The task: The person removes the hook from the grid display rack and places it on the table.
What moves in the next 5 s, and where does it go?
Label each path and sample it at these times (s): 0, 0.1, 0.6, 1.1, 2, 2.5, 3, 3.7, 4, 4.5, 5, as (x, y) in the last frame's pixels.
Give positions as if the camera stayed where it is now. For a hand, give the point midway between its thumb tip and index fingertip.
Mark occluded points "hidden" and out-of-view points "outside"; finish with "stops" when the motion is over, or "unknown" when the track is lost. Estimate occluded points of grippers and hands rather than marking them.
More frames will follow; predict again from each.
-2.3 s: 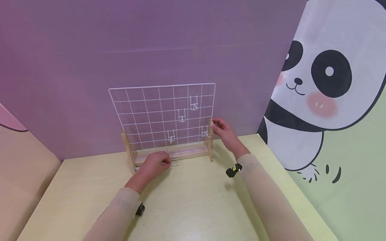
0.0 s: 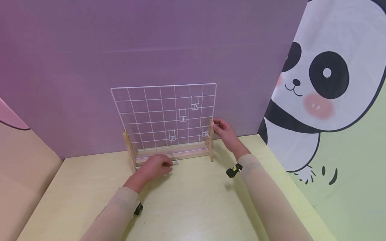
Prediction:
white wire hook: (173, 137) (173, 137) (173, 137) (173, 137) (172, 136) (171, 134) (172, 132) (174, 132) (176, 134) (178, 137) (180, 141)
left hand: (168, 167) (168, 165) (166, 151) (166, 144) (168, 142) (167, 139) (166, 138) (166, 137) (168, 139) (169, 140) (173, 143)

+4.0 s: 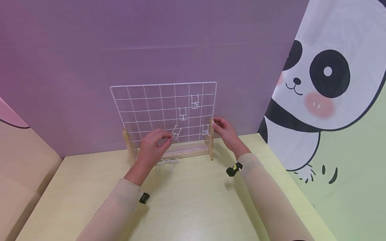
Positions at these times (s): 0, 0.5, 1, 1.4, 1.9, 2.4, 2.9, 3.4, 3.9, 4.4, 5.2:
white wire hook: (176, 133) (178, 136) (180, 139) (181, 143) (181, 147) (184, 151) (185, 155) stops
left hand: (168, 138) (169, 138) (173, 142) (174, 145) (173, 148) (177, 152) (177, 155) (178, 158) (177, 158) (176, 161) (179, 165)

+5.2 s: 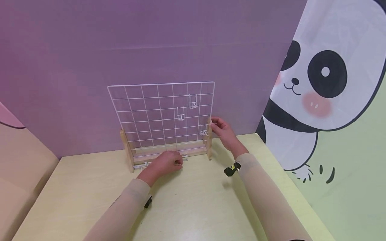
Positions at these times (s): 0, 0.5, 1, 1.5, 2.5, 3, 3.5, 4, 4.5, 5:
left hand: (177, 165) (177, 166) (178, 158) (175, 141) (176, 122) (178, 120) (178, 120) (176, 119) (175, 115) (172, 117)

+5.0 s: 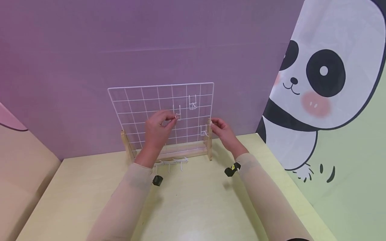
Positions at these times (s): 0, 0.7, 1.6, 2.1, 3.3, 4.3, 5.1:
white wire hook: (177, 114) (178, 122) (186, 132) (189, 137) (193, 144) (196, 151) (196, 157)
left hand: (172, 118) (172, 125) (180, 135) (182, 139) (186, 145) (188, 153) (188, 157)

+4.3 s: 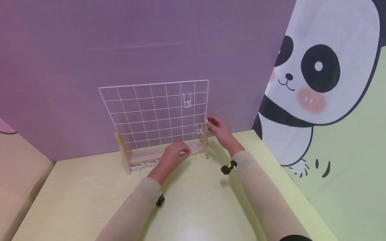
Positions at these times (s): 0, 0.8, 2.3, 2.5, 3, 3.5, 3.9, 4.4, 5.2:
left hand: (184, 152) (184, 156) (187, 161) (186, 161) (187, 161) (186, 161) (186, 153) (184, 128) (187, 106)

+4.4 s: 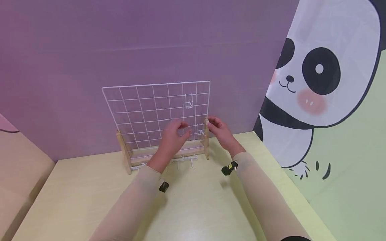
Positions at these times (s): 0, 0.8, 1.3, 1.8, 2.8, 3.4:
white wire hook: (189, 102) (189, 102) (189, 101) (189, 98) (180, 110) (169, 121)
left hand: (185, 128) (188, 107) (186, 106) (186, 101) (175, 113) (164, 123)

